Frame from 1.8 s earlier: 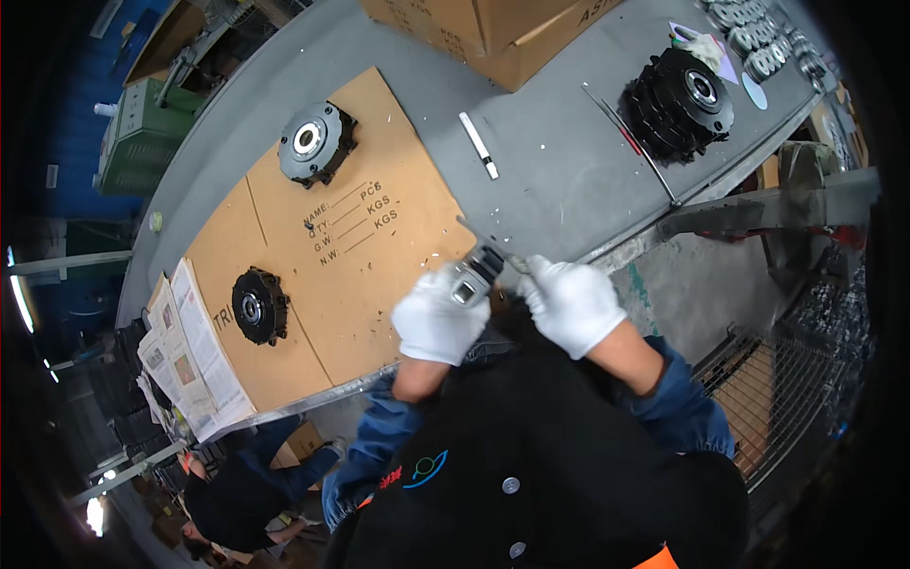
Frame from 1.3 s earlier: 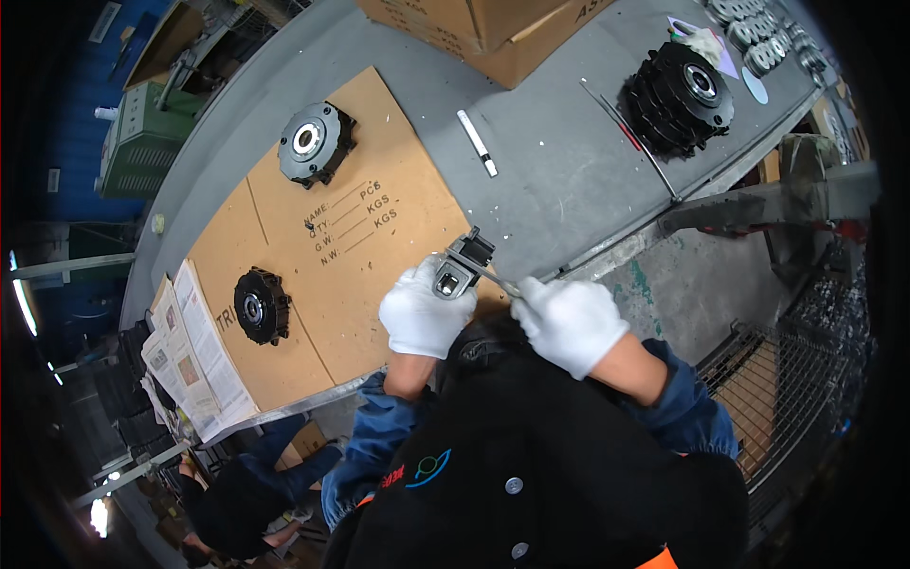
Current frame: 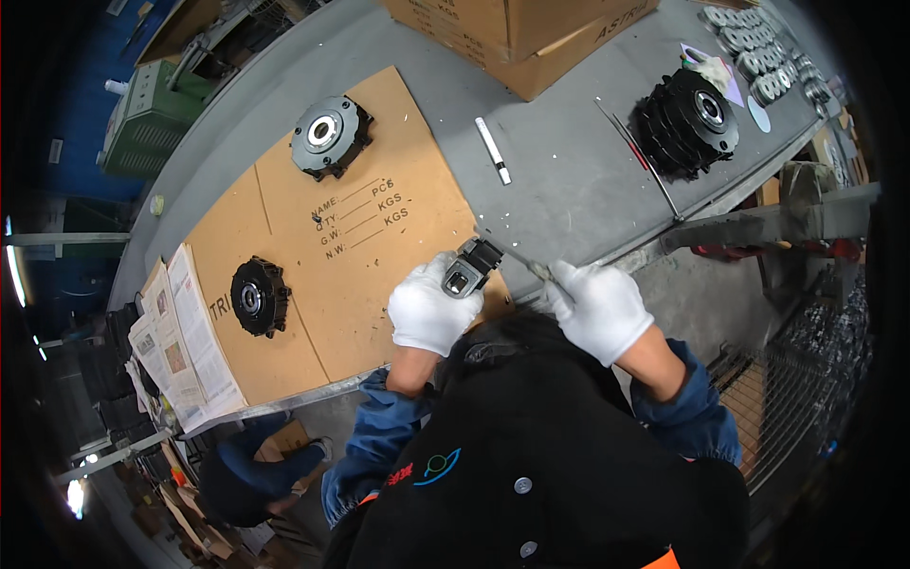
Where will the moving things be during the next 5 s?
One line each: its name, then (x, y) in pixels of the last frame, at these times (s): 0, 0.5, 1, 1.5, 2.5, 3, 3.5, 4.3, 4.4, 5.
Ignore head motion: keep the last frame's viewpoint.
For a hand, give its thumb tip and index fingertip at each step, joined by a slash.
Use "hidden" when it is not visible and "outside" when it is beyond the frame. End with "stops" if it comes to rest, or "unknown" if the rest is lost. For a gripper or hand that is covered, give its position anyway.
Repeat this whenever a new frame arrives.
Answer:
metal hand file: (529, 263) (491, 265) (486, 263) (493, 282) (479, 262) (442, 296) (480, 259) (543, 181) (544, 200) (537, 247)
black round housing with metal bearing: (469, 272) (484, 277) (475, 269) (445, 282) (400, 290) (413, 288) (417, 291) (411, 297) (409, 294) (290, 251)
left hand: (478, 287)/(448, 259) (486, 299)/(464, 263) (481, 288)/(454, 262) (450, 292)/(418, 276) (394, 294)/(358, 268) (427, 313)/(398, 284) (416, 309)/(389, 285) (384, 329)/(362, 296) (376, 330)/(359, 295) (259, 278)/(265, 258)
right hand: (548, 287)/(563, 286) (511, 291)/(524, 289) (513, 288)/(524, 281) (516, 302)/(521, 296) (502, 282)/(504, 271) (460, 313)/(471, 305) (500, 277)/(506, 266) (553, 205)/(552, 202) (553, 221)/(551, 221) (542, 263)/(542, 262)

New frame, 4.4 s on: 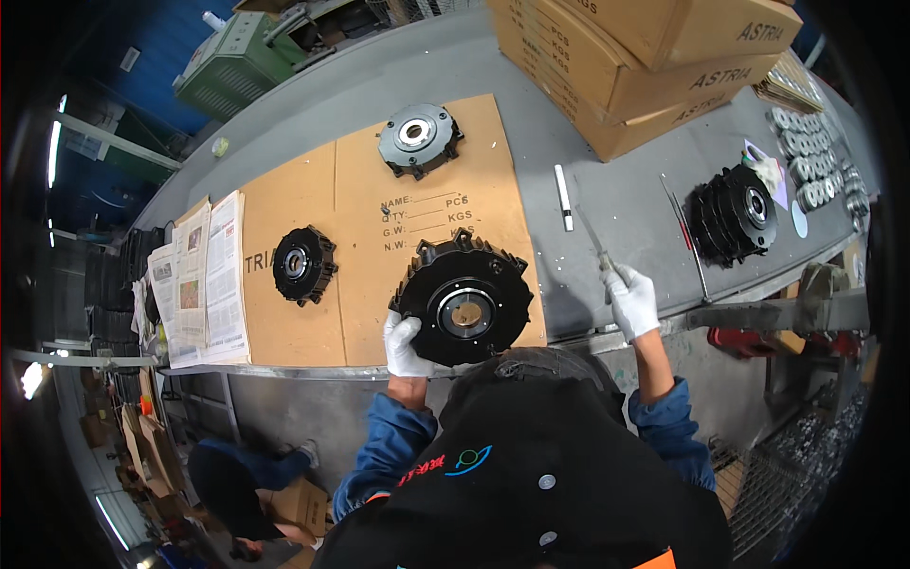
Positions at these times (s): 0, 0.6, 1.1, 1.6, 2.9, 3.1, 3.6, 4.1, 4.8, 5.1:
metal hand file: (600, 252) (579, 293) (580, 324) (570, 302) (553, 270) (557, 282) stops
black round housing with metal bearing: (462, 300) (359, 229) (269, 221) stops
black round housing with metal bearing: (419, 139) (419, 139) (419, 139) (419, 139) (421, 218) (451, 231) (515, 248) (552, 258) (488, 244) (447, 231)
left hand: (420, 324)/(412, 288) (315, 244)/(325, 227) (244, 231)/(256, 220) (323, 177)/(306, 169) (459, 278)/(415, 215) (471, 295)/(457, 242) (462, 295)/(457, 249) (467, 331)/(487, 258) (436, 253)/(452, 242) (413, 244)/(417, 235)
right hand: (603, 272)/(600, 272) (580, 309)/(580, 308) (580, 336)/(587, 334) (566, 316)/(574, 313) (554, 268)/(563, 254) (532, 237)/(532, 218) (562, 275)/(575, 227) (618, 273)/(596, 246) (555, 235)/(542, 224) (510, 223)/(499, 220)

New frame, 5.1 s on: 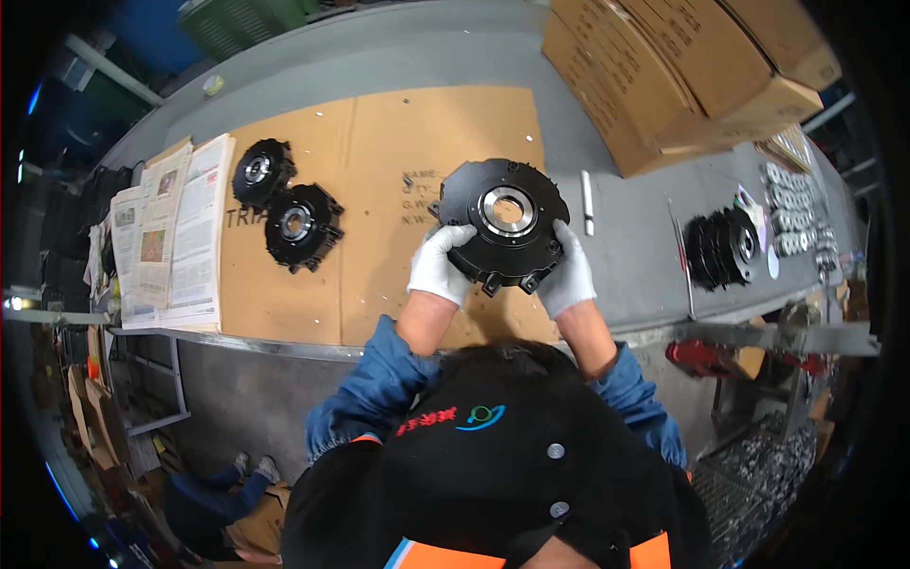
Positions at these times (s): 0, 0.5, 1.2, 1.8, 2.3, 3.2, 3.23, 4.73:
metal hand file: (582, 286) (582, 286) (582, 286) (582, 286) (574, 281) (563, 274) (563, 272) (564, 316)
black round housing with metal bearing: (503, 220) (342, 145) (333, 142) stops
black round housing with metal bearing: (739, 245) (739, 245) (739, 251) (740, 244) (630, 275) (521, 306) (519, 307) (542, 303)
left hand: (462, 227)/(464, 218) (329, 155)/(331, 146) (388, 194)/(369, 179) (530, 286)/(514, 264) (585, 277)/(599, 266) (470, 270)/(485, 272) (472, 266)/(485, 268) (535, 321)/(518, 291)
right hand: (559, 224)/(544, 219) (601, 320)/(595, 317) (712, 240)/(742, 231) (715, 235)/(745, 218) (596, 326)/(627, 264) (562, 297)/(578, 285) (558, 302)/(575, 291) (593, 355)/(586, 325)

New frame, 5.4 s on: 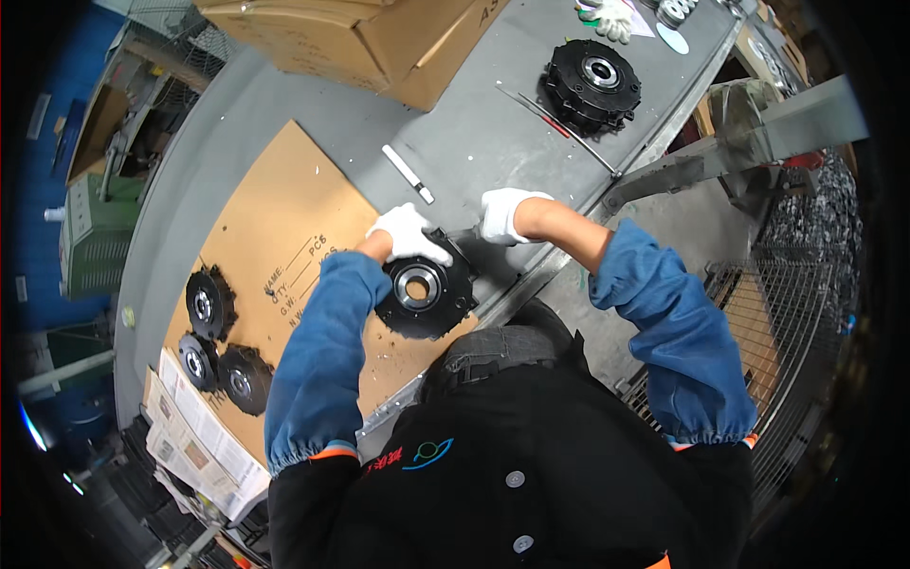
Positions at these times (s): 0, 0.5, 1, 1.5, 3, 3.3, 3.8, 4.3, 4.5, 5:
metal hand file: (476, 230) (477, 225) (472, 233) (484, 225) (493, 246) (482, 246) stops
left hand: (444, 263)/(426, 232) (425, 262)/(409, 245) (429, 257)/(415, 246) (428, 258)/(417, 246) (421, 259)/(411, 246) (425, 262)/(414, 249) (421, 261)/(412, 250) (426, 262)/(415, 249) (426, 262)/(416, 250) (411, 257)/(410, 248)
right hand: (493, 232)/(491, 230) (510, 220)/(505, 224) (493, 235)/(503, 230) (500, 220)/(511, 233) (510, 255)/(504, 249) (495, 255)/(494, 258) (500, 246)/(505, 255) (491, 243)/(517, 243) (500, 256)/(514, 259) (499, 250)/(499, 252)

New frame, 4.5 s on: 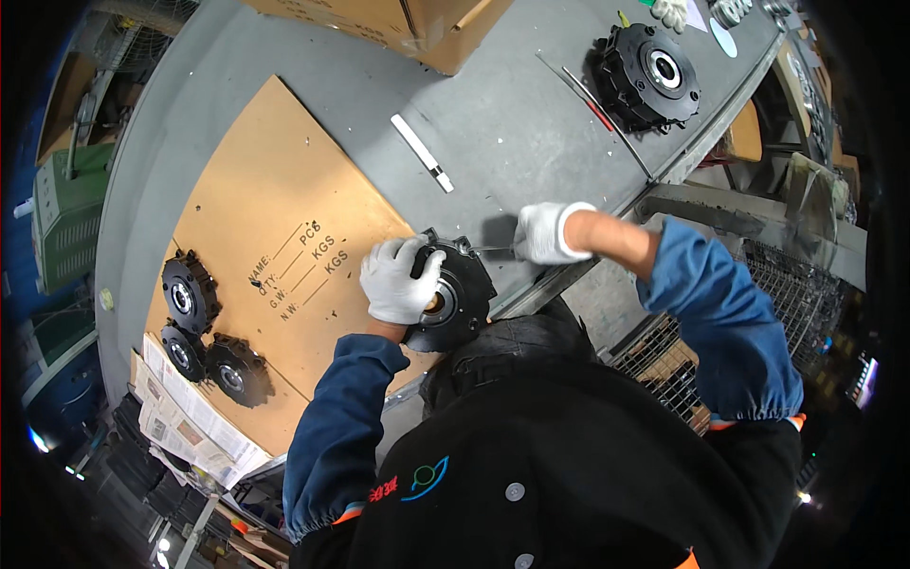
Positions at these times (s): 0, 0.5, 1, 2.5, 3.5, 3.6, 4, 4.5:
left hand: (435, 257)/(425, 244) (419, 252)/(418, 243) (411, 257)/(413, 248) unknown
right hand: (521, 259)/(535, 263) (523, 257)/(520, 253) (527, 278)/(530, 279) (529, 237)/(539, 243) (531, 266)/(530, 265) (529, 250)/(536, 253) (522, 248)/(533, 254) (528, 268)/(529, 266)

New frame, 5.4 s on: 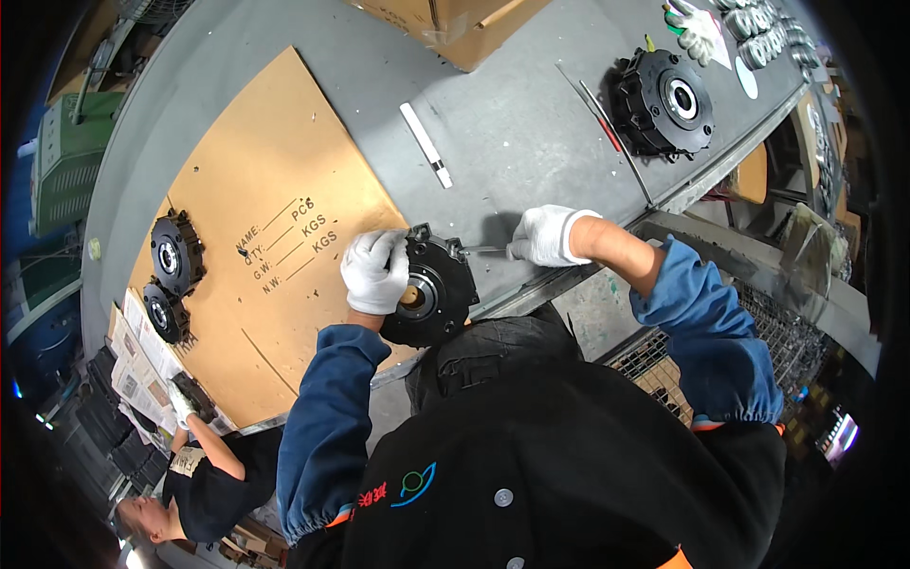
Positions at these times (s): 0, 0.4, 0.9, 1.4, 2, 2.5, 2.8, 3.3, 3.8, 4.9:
metal hand file: (498, 249) (494, 247) (514, 250) (499, 251) (461, 256) (478, 228) (462, 312) (466, 313) (474, 274) (483, 250)
black round housing with metal bearing: (425, 290) (427, 291) (422, 288) (413, 284) (389, 303) (386, 294) (401, 293) (423, 281) (413, 286) (400, 287)
left hand: (399, 244)/(401, 237) (400, 243)/(401, 236) (390, 236)/(389, 226) (336, 219)/(345, 230) (316, 293)/(321, 286) (394, 295)/(351, 254) (413, 298)/(364, 259) (437, 294)/(392, 260) (423, 305)/(384, 268) (408, 307)/(362, 268)
right hand: (513, 252)/(518, 254) (505, 247)/(524, 246) (517, 267)/(524, 266) (476, 279)/(485, 275) (426, 312)/(433, 269) (471, 270)/(478, 232) (486, 334)/(468, 304) (487, 341)/(486, 323) (486, 304)/(477, 273) (512, 272)/(497, 247)

